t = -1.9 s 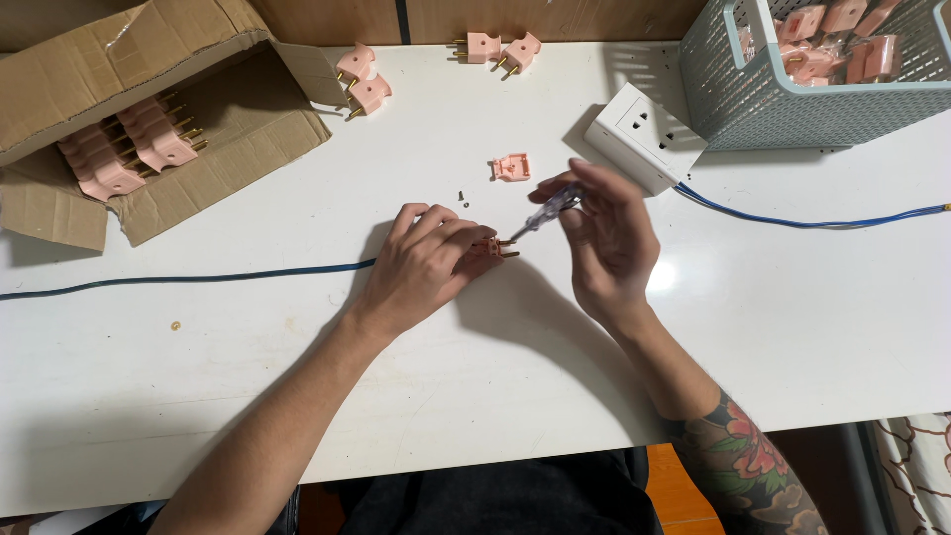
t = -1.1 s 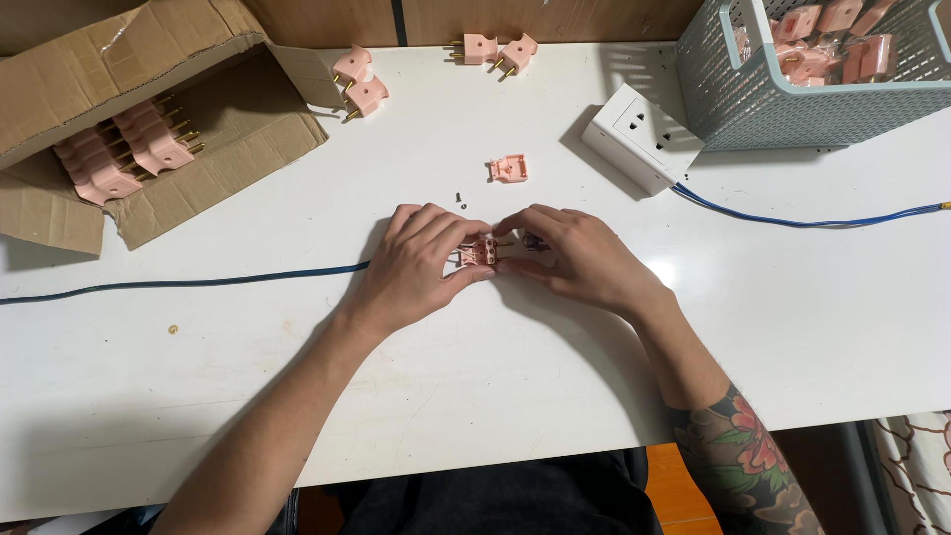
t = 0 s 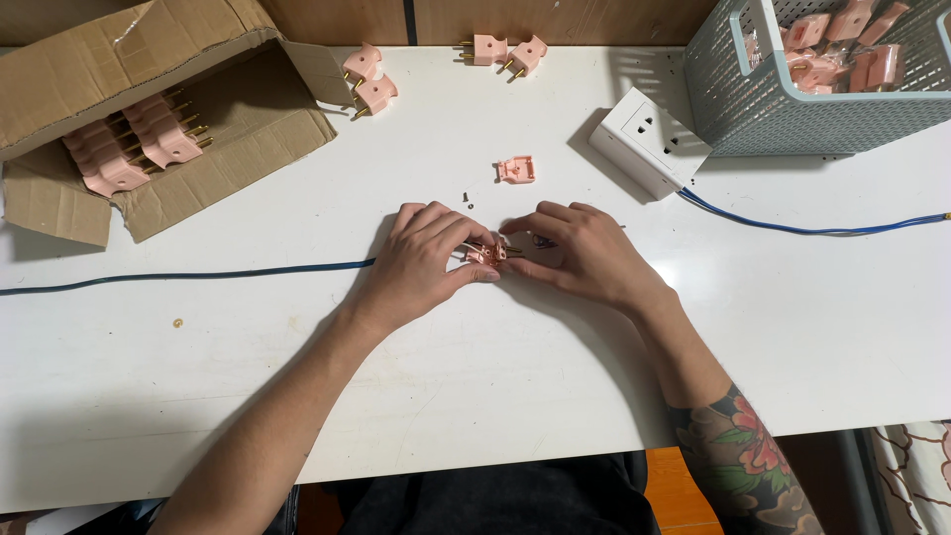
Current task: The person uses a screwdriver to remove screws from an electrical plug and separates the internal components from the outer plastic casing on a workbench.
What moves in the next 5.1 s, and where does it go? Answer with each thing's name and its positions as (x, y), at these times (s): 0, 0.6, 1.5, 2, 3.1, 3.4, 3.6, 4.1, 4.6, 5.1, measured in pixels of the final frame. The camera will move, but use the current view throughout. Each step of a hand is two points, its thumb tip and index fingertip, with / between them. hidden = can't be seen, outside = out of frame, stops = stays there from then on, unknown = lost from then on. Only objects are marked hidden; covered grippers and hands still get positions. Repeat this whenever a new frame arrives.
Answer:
clear-handled screwdriver: (547, 242) (573, 220) (576, 231) (538, 248) (581, 198) (543, 215) (542, 215) (531, 220) (520, 221) (524, 219)
small pink plastic insert: (501, 248) (534, 220) stops
brass plug pin: hidden (512, 265) (513, 259) (513, 244) (535, 242) stops
right hand: (507, 265)/(508, 236) (542, 239)/(543, 211) (528, 232)/(526, 217) (518, 252)/(529, 251) (574, 194)/(553, 167) (543, 219)/(533, 191) (540, 219)/(530, 196) (526, 229)/(524, 191) (511, 231)/(514, 185) (519, 221)/(523, 185)

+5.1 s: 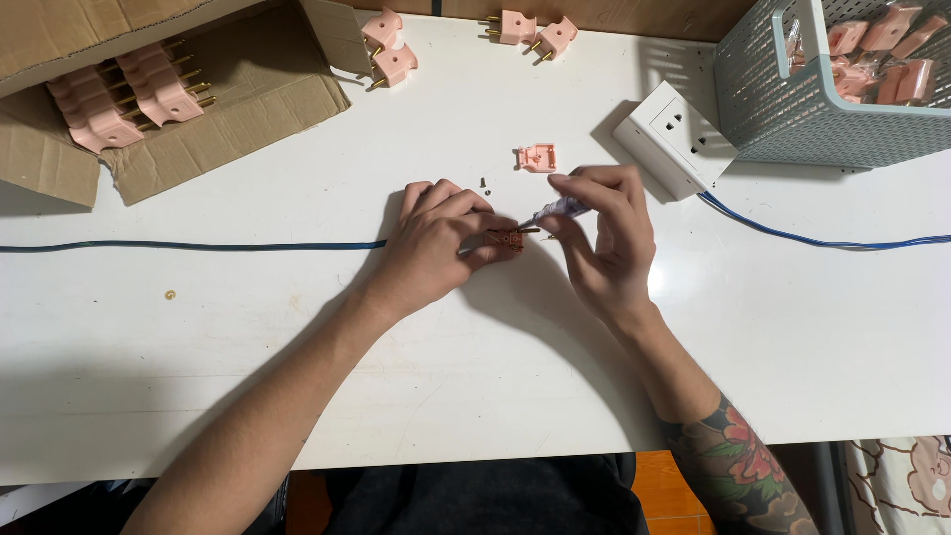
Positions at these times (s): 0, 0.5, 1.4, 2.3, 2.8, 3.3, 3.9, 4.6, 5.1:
right hand: (549, 214)/(558, 175) (563, 206)/(561, 170) (561, 211)/(560, 180) (569, 205)/(579, 158) (558, 216)/(577, 177) (544, 224)/(563, 187) (556, 220)/(561, 180) (563, 219)/(564, 183) (572, 222)/(564, 186)

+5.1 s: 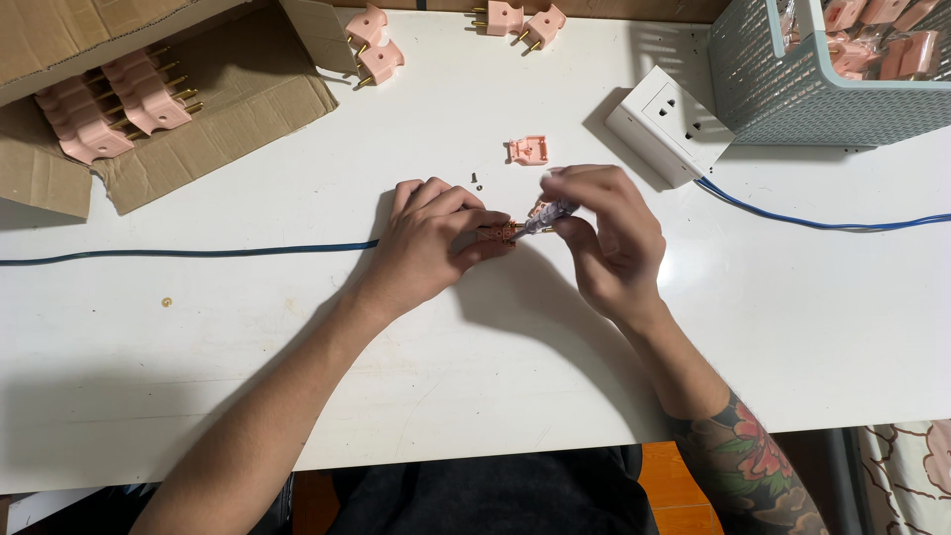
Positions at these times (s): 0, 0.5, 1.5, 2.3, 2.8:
clear-handled screwdriver: (545, 215) (543, 219) (544, 218) (542, 213) (574, 197)
left hand: (509, 251)/(506, 223) (507, 251)/(504, 223) (510, 251)/(507, 222) (503, 248)/(500, 184) (505, 252)/(498, 211)
right hand: (559, 215)/(549, 179) (557, 217)/(538, 188) (548, 223)/(543, 188) (561, 210)/(544, 162) (569, 198)/(563, 163)

